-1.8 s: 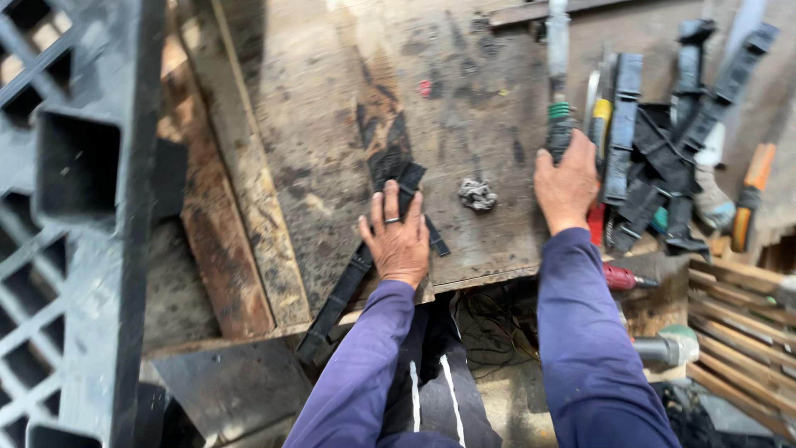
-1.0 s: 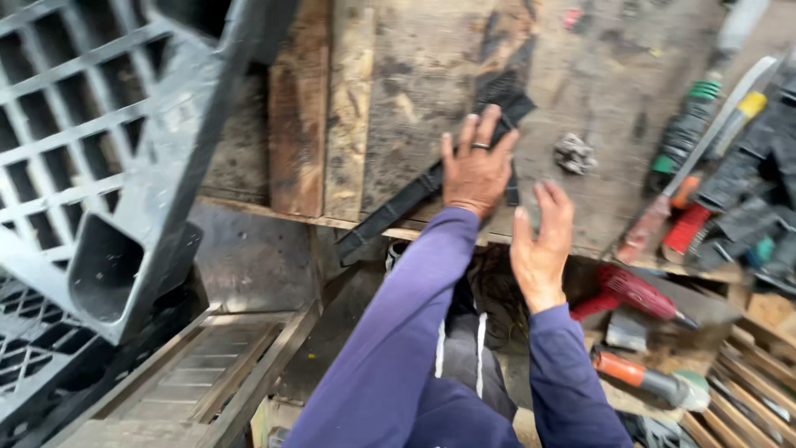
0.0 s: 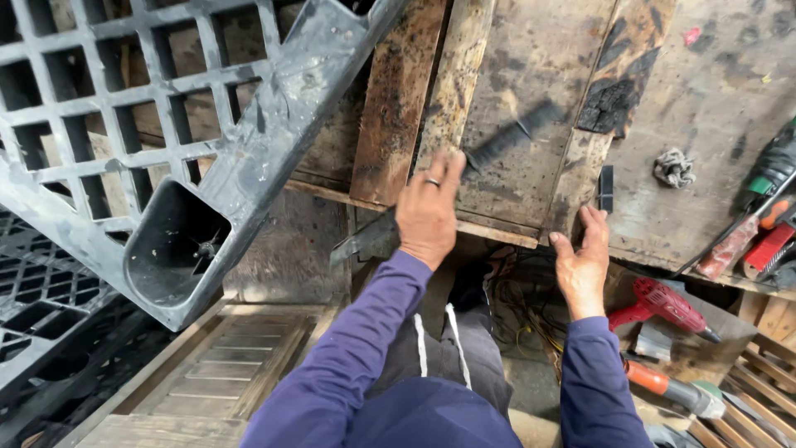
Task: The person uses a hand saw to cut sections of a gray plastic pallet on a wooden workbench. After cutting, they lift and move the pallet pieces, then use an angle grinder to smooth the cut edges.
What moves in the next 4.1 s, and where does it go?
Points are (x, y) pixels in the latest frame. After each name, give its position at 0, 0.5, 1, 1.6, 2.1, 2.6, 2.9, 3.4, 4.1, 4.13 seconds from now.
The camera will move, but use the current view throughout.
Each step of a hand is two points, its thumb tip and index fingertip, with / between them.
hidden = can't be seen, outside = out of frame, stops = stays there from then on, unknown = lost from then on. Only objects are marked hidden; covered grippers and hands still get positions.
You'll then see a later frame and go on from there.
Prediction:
long black plastic strip: (454, 177) (410, 156) stops
angle grinder with green disc: (674, 389) (674, 389) (674, 389) (676, 387) (674, 408) (624, 362) (553, 344) (549, 331) (621, 313) (616, 309)
left hand: (448, 191)/(456, 153) (502, 216)/(478, 167) (605, 328)/(612, 302) (656, 390)/(657, 374) (606, 366)/(605, 349) (610, 365)/(607, 351) (540, 343)/(539, 333) (465, 337)/(495, 291) (537, 389)/(569, 376) (537, 386)/(567, 369)
right hand: (556, 236)/(583, 210) (556, 236)/(585, 212) (610, 307)/(614, 293) (663, 374)/(662, 397) (663, 395)/(665, 402) (603, 358)/(623, 354) (527, 356)/(560, 342) (525, 385)/(576, 333) (590, 311)/(600, 292) (586, 307)/(597, 288)

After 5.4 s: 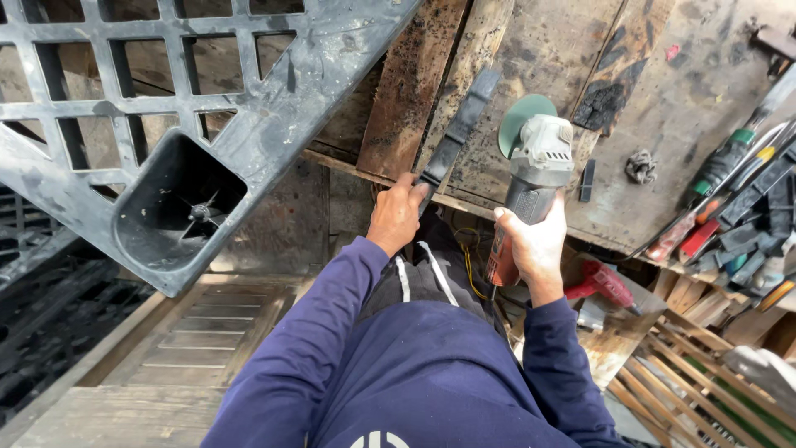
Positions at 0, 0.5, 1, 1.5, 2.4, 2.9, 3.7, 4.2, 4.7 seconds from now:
angle grinder with green disc: (530, 197) (518, 166) (511, 160) (510, 159) (521, 142) (520, 142) (519, 151) (510, 156) (516, 137)
right hand: (501, 211)/(530, 189) (495, 188)/(533, 155) (490, 183)/(531, 148) (488, 180)/(530, 146) (502, 169)/(544, 127) (505, 169)/(545, 125) (503, 179)/(541, 132) (507, 188)/(529, 135) (520, 169)/(530, 109)

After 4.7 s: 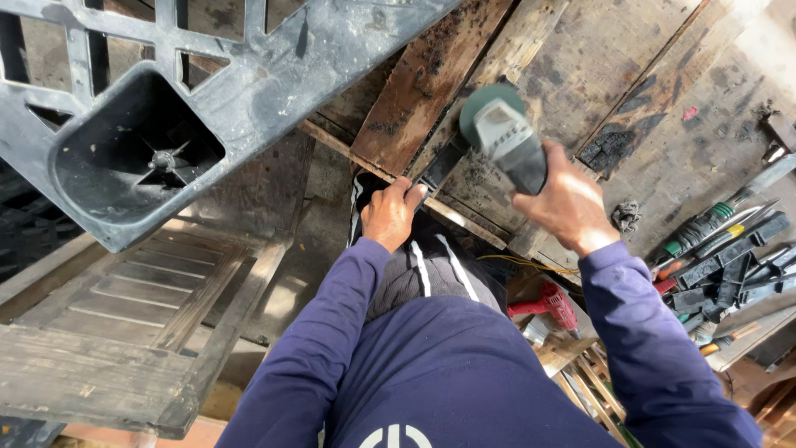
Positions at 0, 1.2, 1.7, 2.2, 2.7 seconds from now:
long black plastic strip: (459, 143) (462, 140) (467, 131) (471, 129) (472, 125)
angle grinder with green disc: (524, 163) (533, 154) (548, 129) (556, 119) (560, 115)
right hand: (519, 197)/(546, 139) (535, 186)/(559, 126) (543, 171)/(570, 113) (551, 166)/(576, 104) (555, 165)/(577, 103)

